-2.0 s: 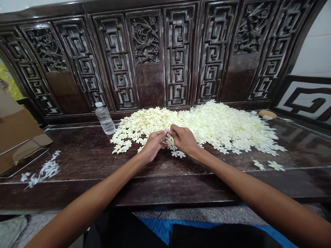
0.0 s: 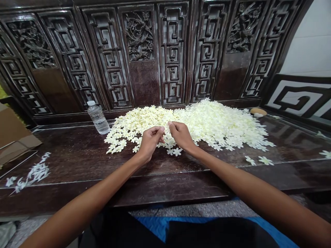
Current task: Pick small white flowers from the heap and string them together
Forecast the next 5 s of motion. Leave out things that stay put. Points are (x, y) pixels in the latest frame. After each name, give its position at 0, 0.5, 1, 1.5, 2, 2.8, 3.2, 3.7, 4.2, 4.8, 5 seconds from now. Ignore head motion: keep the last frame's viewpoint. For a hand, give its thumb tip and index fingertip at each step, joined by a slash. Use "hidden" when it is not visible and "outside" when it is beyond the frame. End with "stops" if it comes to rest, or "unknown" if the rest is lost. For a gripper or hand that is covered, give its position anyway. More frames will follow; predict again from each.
right hand: (168, 122)/(174, 133) (164, 128)/(166, 133) (163, 129)/(166, 134) (164, 126)/(168, 133) (168, 126)/(173, 134) (165, 127)/(171, 134) (164, 128)/(169, 134) (167, 124)/(172, 131) stops

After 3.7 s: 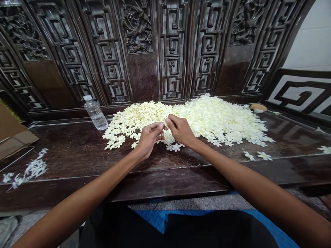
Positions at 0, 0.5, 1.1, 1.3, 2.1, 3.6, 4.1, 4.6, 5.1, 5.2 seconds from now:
left hand: (167, 124)/(167, 129) (167, 124)/(167, 127) (166, 122)/(165, 128) (164, 122)/(165, 127) (163, 121)/(164, 126) (164, 123)/(163, 128) (164, 122)/(161, 129) (163, 121)/(158, 129) (161, 119)/(158, 130) (160, 119)/(157, 130)

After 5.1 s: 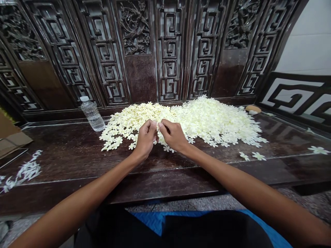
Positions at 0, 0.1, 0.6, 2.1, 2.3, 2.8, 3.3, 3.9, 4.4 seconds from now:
left hand: (158, 120)/(155, 131) (157, 120)/(154, 131) (156, 118)/(154, 128) (158, 123)/(154, 127) (162, 127)/(155, 131) (164, 126)/(162, 128) (161, 126)/(156, 130) (162, 124)/(160, 127) (162, 123)/(161, 126)
right hand: (158, 124)/(166, 132) (158, 124)/(165, 133) (157, 125)/(154, 123) (164, 120)/(165, 121) (167, 116)/(168, 119) (164, 119)/(166, 123) (162, 120)/(162, 122) (160, 122)/(158, 119) (160, 123)/(159, 118)

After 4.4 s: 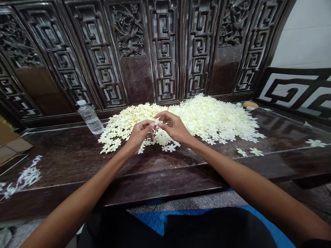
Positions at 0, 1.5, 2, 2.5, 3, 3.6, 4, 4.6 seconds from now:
left hand: (158, 123)/(158, 127) (159, 127)/(155, 131) (162, 126)/(156, 128) (159, 124)/(155, 131) (158, 123)/(155, 125) (157, 124)/(152, 129) (156, 122)/(152, 128) (154, 121)/(149, 128)
right hand: (156, 123)/(155, 119) (156, 125)/(159, 128) (156, 125)/(159, 126) (156, 124)/(157, 126) (157, 122)/(159, 125) (155, 125)/(157, 129) (155, 126)/(151, 122) (159, 121)/(159, 121)

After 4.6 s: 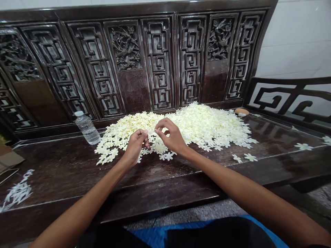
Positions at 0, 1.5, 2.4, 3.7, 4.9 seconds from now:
left hand: (150, 130)/(146, 137) (152, 132)/(149, 138) (152, 134)/(150, 135) (152, 132)/(146, 138) (129, 130)/(133, 130)
right hand: (155, 130)/(155, 131) (150, 136)/(147, 133) (155, 128)/(155, 132) (157, 125)/(159, 130) (152, 151)/(147, 148)

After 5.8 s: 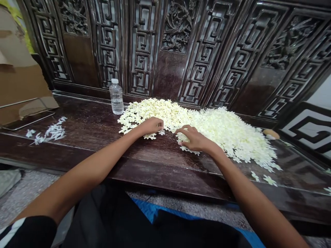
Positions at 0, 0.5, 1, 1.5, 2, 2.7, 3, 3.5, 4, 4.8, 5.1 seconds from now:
left hand: (162, 128)/(162, 130) (164, 122)/(165, 124) (158, 114)/(159, 116) (157, 119)/(160, 112) (155, 120)/(157, 113) (158, 121)/(157, 113) (157, 120)/(157, 113) (157, 120)/(158, 117) (144, 118)/(156, 111) (164, 125)/(162, 125) (167, 125)/(167, 125)
right hand: (179, 142)/(175, 134) (186, 126)/(183, 124) (199, 115)/(195, 117) (210, 120)/(209, 117) (171, 133)/(165, 125) (173, 134)/(165, 129) (176, 133)/(171, 128) (177, 130)/(174, 129) (179, 129)/(174, 129) (181, 127)/(178, 122) (182, 122)/(178, 116)

